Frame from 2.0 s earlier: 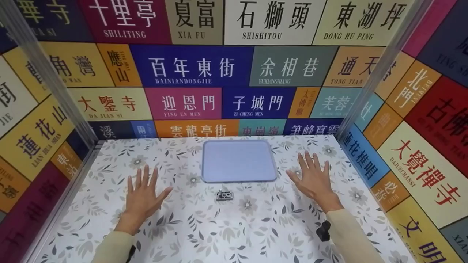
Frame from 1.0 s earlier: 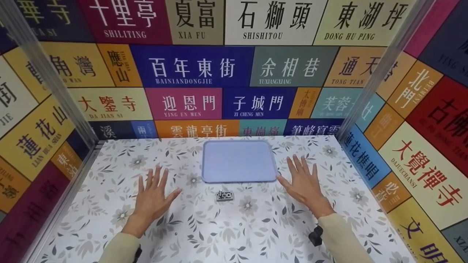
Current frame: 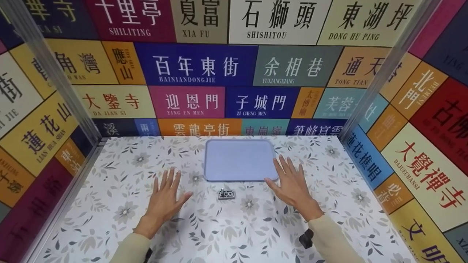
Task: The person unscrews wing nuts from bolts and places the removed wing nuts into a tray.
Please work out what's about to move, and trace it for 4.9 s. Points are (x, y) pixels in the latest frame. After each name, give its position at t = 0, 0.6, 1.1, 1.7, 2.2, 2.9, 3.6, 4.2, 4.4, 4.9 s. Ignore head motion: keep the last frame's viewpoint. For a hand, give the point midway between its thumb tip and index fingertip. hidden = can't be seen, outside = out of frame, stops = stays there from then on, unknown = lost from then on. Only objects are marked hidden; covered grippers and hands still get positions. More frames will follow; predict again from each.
left hand: (190, 179) (198, 185) (206, 188) (211, 190) (211, 195) (216, 195) (220, 193) (222, 193) (223, 192) (226, 190)
right hand: (274, 166) (266, 169) (260, 172) (251, 175) (247, 178) (242, 182) (239, 186) (235, 187) stops

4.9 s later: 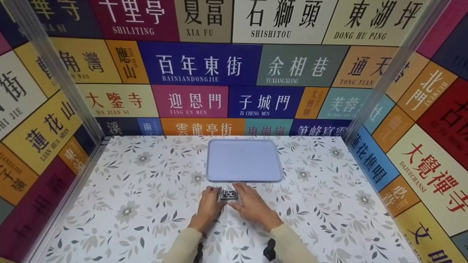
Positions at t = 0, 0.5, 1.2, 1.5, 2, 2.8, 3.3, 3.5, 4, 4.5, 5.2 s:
silver wing nut: (224, 192) (224, 193) (222, 192) (223, 191) (225, 189) (229, 187) (229, 186) (229, 186) (232, 186) (231, 187) (230, 189)

